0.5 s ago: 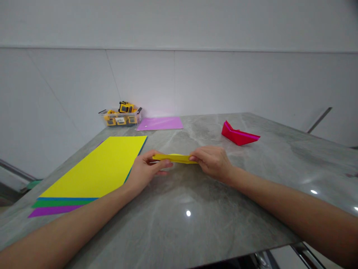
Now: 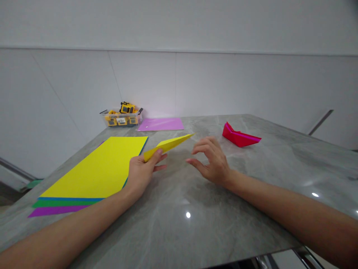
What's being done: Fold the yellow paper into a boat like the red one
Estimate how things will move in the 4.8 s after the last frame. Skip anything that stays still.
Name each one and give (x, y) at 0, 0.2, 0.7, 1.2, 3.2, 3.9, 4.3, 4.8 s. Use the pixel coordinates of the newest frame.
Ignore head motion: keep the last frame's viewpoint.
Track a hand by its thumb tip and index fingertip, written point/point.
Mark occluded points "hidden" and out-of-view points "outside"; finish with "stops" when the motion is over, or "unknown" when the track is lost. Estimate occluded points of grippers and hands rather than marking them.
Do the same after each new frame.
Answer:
folded yellow paper: (167, 146) (186, 146) (192, 147) (189, 145) (180, 163) (177, 170) (175, 165) (173, 162)
left hand: (165, 151)/(166, 151) (172, 161)/(175, 158) (186, 186)/(191, 164) (176, 173)/(183, 165) (176, 152)/(175, 145) (185, 164)/(182, 160) (180, 158)/(177, 157) (176, 149)/(172, 151)
right hand: (187, 162)/(192, 158) (186, 165)/(178, 160) (197, 155)/(190, 145) (194, 152)/(187, 146) (187, 143)/(175, 153) (183, 155)/(176, 148) (185, 146)/(186, 138) (186, 164)/(184, 164)

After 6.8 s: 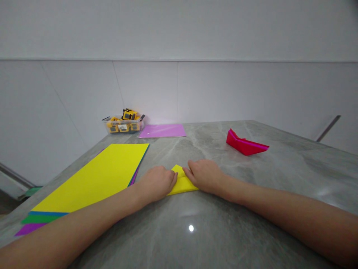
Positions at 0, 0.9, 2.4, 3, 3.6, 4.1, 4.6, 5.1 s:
folded yellow paper: (180, 182) (183, 182) (181, 171) stops
left hand: (177, 176)/(170, 182) (187, 196)/(178, 188) (187, 172)/(181, 177) (188, 173)/(181, 181) (187, 173)/(178, 179) (190, 178)/(181, 180) (187, 175)/(178, 180) (188, 176)/(177, 180)
right hand: (184, 169)/(191, 171) (187, 163)/(195, 171) (186, 161)/(189, 175) (190, 161)/(199, 177) (187, 168)/(194, 180) (187, 164)/(196, 175) (186, 173)/(200, 190) (184, 175)/(197, 190)

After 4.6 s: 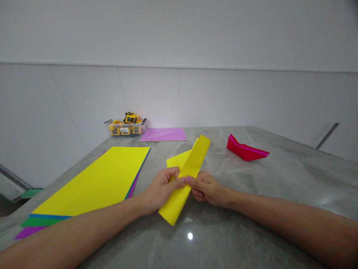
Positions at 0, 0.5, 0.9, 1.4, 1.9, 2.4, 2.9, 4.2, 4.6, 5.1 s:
folded yellow paper: (184, 174) (185, 174) (182, 170) (181, 167) (179, 162) (174, 156) (184, 173) (180, 175) stops
left hand: (189, 180)/(179, 185) (190, 181)/(178, 185) (187, 177)/(177, 182) (185, 174)/(176, 181) (181, 168)/(174, 176) (179, 165)/(172, 173) (188, 177)/(179, 186) (183, 180)/(171, 183) stops
right hand: (188, 177)/(201, 195) (185, 180)/(199, 196) (182, 181)/(196, 204) (178, 187)/(194, 209) (175, 192)/(192, 209) (178, 200)/(191, 210) (182, 178)/(183, 188) (190, 169)/(202, 182) (193, 163)/(204, 181) (196, 156)/(204, 176)

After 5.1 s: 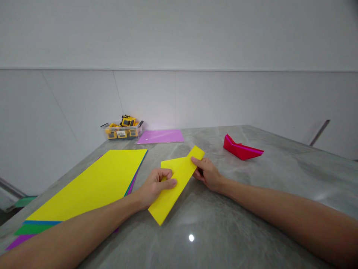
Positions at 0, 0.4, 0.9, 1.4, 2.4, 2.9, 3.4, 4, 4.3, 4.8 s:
folded yellow paper: (177, 177) (177, 178) (177, 178) (177, 217) (186, 226) (176, 199) (155, 180) (166, 163) (165, 170) (173, 177)
left hand: (179, 182)/(167, 186) (181, 183)/(167, 187) (181, 181)/(174, 180) (187, 193)/(187, 189) (183, 174)/(175, 182) (167, 160)/(163, 163) (150, 146)/(146, 150) (178, 167)/(168, 155) (173, 167)/(167, 156) (175, 169)/(173, 156)
right hand: (192, 157)/(201, 176) (197, 152)/(202, 170) (192, 157)/(201, 176) (184, 180)/(199, 198) (177, 188)/(186, 206) (177, 187)/(190, 202) (180, 192)/(200, 206) (181, 193)/(190, 202) (178, 205)/(188, 212) (175, 196)/(171, 169)

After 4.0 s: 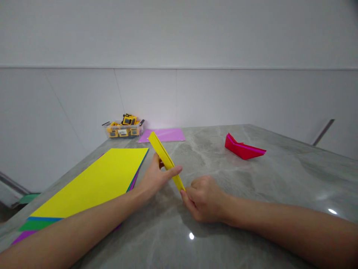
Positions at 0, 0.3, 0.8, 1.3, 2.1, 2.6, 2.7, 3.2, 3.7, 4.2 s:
folded yellow paper: (167, 162) (166, 169) (174, 176) (181, 185) (176, 182) (179, 191) (179, 191) (177, 187) (177, 187) (186, 160)
left hand: (180, 165)/(169, 154) (174, 166)/(168, 154) (176, 168)/(174, 155) (181, 179)/(189, 174) (175, 176)/(169, 185) (176, 180)/(177, 185) (174, 181)/(174, 186) (152, 184)/(154, 186) (161, 177)/(163, 178) (181, 180)/(178, 181)
right hand: (182, 192)/(191, 201) (179, 203)/(189, 211) (177, 195)/(172, 168) (184, 167)/(188, 153) (190, 161)/(190, 165) (181, 188)/(173, 179) (182, 188)/(174, 178) (193, 183)/(189, 178) (187, 185)/(188, 173) (189, 174)/(188, 160)

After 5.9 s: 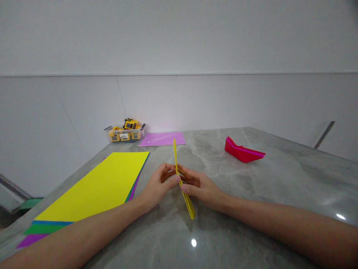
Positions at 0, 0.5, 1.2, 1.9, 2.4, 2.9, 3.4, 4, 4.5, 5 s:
folded yellow paper: (182, 182) (182, 181) (184, 178) (182, 180) (180, 181) (182, 185) (185, 192) (184, 198) (185, 204) (185, 206)
left hand: (180, 177)/(177, 174) (180, 178)/(177, 174) (175, 179)/(175, 172) (170, 183)/(179, 168) (171, 182)/(177, 173) (170, 184)/(180, 177) (171, 188)/(185, 178) (171, 195)/(183, 177) (175, 199)/(186, 182) (173, 201)/(181, 179)
right hand: (181, 190)/(171, 166) (182, 189)/(173, 166) (193, 181)/(179, 162) (191, 182)/(178, 167) (191, 185)/(177, 170) (189, 181)/(177, 171) (191, 179)/(182, 165) (191, 183)/(183, 164) (190, 187)/(183, 167) (192, 190)/(180, 171)

